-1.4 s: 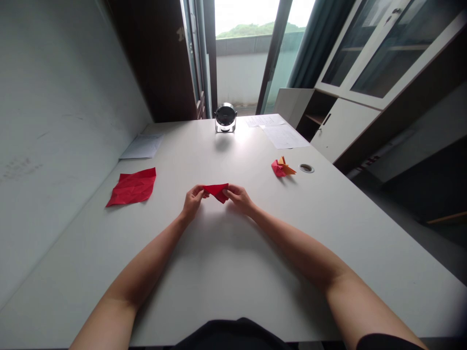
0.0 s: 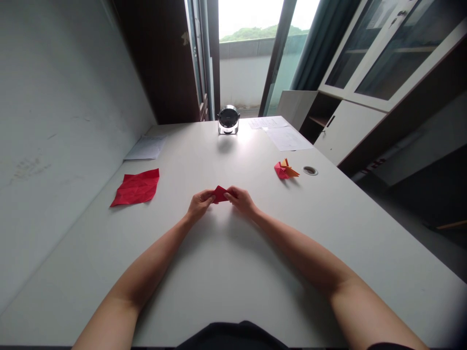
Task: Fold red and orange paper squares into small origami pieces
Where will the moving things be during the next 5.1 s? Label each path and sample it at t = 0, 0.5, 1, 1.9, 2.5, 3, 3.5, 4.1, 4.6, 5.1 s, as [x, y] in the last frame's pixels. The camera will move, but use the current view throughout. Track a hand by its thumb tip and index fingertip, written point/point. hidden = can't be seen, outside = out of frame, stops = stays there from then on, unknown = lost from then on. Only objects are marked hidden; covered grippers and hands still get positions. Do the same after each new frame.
folded red origami paper: [220, 194] [215, 203] [216, 201] [218, 195] [225, 199] [223, 200] [223, 206] [224, 203] [219, 204] [218, 205]

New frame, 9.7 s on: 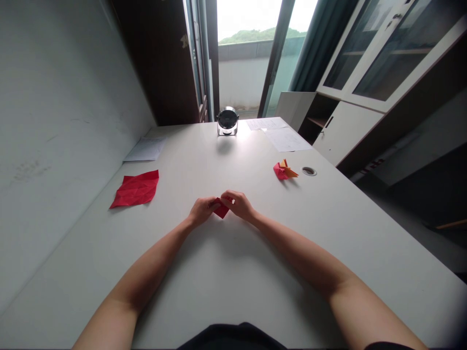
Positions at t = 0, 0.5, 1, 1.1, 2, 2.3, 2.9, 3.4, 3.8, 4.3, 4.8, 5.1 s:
folded red origami paper: [222, 208] [217, 201] [216, 200] [217, 200] [220, 197] [217, 195] [220, 199] [221, 200] [223, 197] [224, 199] [224, 202] [222, 198]
left hand: [219, 204]/[221, 207] [214, 198]/[217, 198] [214, 198]/[216, 197] [214, 198]/[217, 196] [217, 200]/[219, 198] [216, 198]/[219, 195] [218, 201]/[220, 197] [219, 202]/[221, 200] [214, 198]/[218, 201] [219, 203]/[221, 195] [219, 203]/[219, 199] [216, 199]/[216, 196]
right hand: [223, 200]/[222, 202] [226, 195]/[226, 198] [226, 195]/[227, 198] [227, 195]/[227, 198] [224, 197]/[226, 197] [225, 196]/[226, 200] [223, 198]/[223, 191] [227, 194]/[224, 194] [229, 192]/[227, 192] [228, 192]/[226, 193] [226, 194]/[227, 194] [228, 191]/[226, 189]

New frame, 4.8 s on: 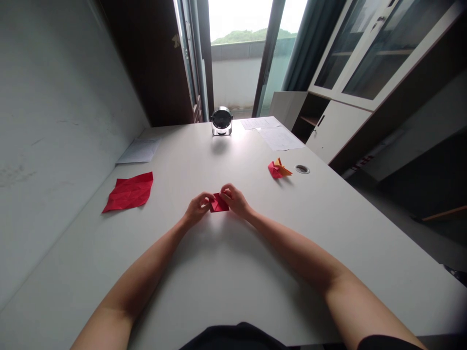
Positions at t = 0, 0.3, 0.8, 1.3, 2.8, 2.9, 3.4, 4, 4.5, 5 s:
folded red origami paper: [220, 202] [218, 198] [215, 197] [216, 202] [213, 194] [213, 194] [213, 196] [215, 198] [218, 203] [214, 197]
left hand: [215, 204]/[214, 199] [211, 199]/[212, 197] [210, 198]/[209, 197] [211, 199]/[214, 198] [204, 192]/[204, 197] [203, 192]/[204, 196] [208, 195]/[208, 197] [212, 198]/[212, 199] [213, 201]/[216, 202] [210, 197]/[213, 198]
right hand: [221, 194]/[222, 194] [223, 191]/[221, 189] [220, 195]/[219, 193] [220, 196]/[216, 195] [224, 191]/[224, 190] [223, 192]/[224, 194] [217, 199]/[213, 199] [219, 198]/[219, 203] stops

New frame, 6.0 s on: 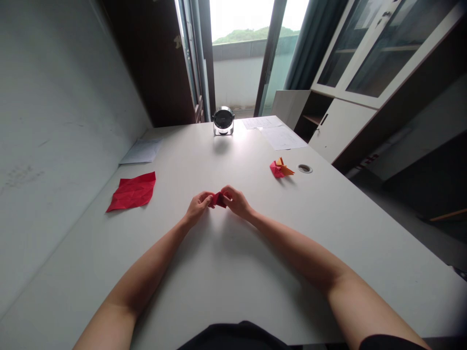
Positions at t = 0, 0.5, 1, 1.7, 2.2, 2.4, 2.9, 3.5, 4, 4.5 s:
left hand: [213, 197]/[216, 197] [216, 200]/[216, 200] [213, 198]/[212, 198] [213, 198]/[212, 198] [214, 201]/[214, 202] [214, 201]/[214, 202] [209, 194]/[208, 196] [208, 194]/[207, 194] [204, 191]/[203, 193] [208, 194]/[206, 192]

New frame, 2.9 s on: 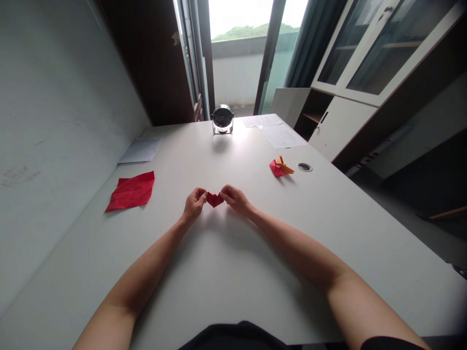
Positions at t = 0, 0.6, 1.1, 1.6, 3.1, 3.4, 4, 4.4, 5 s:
right hand: [222, 196]/[223, 197] [220, 204]/[215, 200] [219, 203]/[220, 205] [223, 199]/[223, 201] [218, 200]/[222, 202] [220, 197]/[224, 200] [218, 200]/[223, 205] [217, 203]/[221, 207] [220, 197]/[220, 199]

